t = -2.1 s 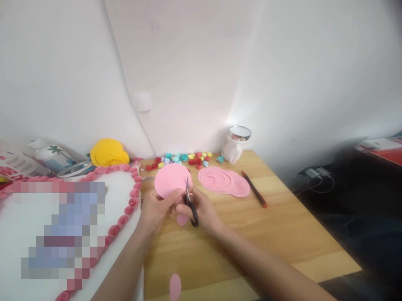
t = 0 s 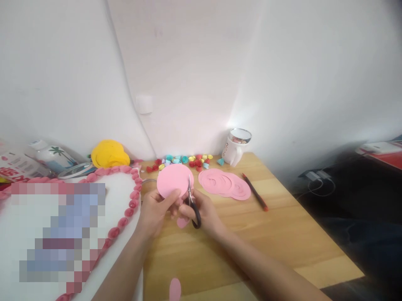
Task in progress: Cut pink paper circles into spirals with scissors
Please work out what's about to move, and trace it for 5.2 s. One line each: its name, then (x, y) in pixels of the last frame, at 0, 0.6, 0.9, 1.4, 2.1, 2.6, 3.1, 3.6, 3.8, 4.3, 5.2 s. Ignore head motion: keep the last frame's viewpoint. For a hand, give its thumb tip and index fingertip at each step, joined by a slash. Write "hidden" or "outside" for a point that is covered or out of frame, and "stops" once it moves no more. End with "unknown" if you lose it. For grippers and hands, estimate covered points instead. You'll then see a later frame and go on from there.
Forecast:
right hand: (179, 207)/(184, 202) (178, 211)/(185, 200) (179, 208)/(184, 201) (179, 209)/(187, 199) (179, 207)/(186, 199) (178, 207)/(186, 195) (180, 206)/(185, 191) (180, 206)/(185, 191) (179, 207)/(184, 193) (178, 211)/(186, 191) (179, 207)/(185, 194)

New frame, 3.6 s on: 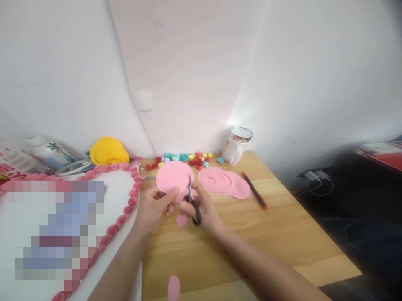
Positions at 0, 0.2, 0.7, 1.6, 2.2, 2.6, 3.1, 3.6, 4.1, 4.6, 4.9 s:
right hand: (179, 204)/(185, 189) (178, 205)/(184, 191) (177, 209)/(186, 189) (178, 205)/(184, 192) (176, 207)/(183, 198) (175, 212)/(185, 196) stops

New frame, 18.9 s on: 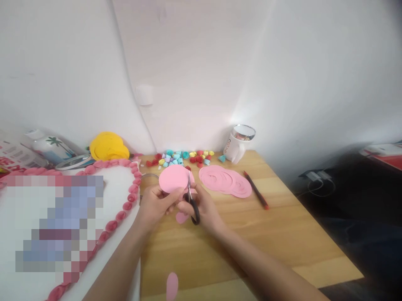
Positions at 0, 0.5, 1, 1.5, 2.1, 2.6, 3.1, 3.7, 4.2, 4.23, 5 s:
left hand: (182, 189)/(177, 200) (182, 191)/(176, 204) (180, 189)/(177, 198) (179, 189)/(174, 198) (177, 186)/(171, 199) (178, 189)/(170, 203) (178, 188)/(169, 203) (177, 187)/(168, 201) (178, 188)/(170, 202) (178, 188)/(170, 203) (178, 189)/(171, 199)
right hand: (178, 203)/(185, 192) (177, 207)/(185, 191) (177, 206)/(185, 194) (177, 206)/(185, 194) (175, 210)/(181, 199) (173, 214)/(183, 199) (173, 213)/(182, 200) (174, 209)/(181, 202) stops

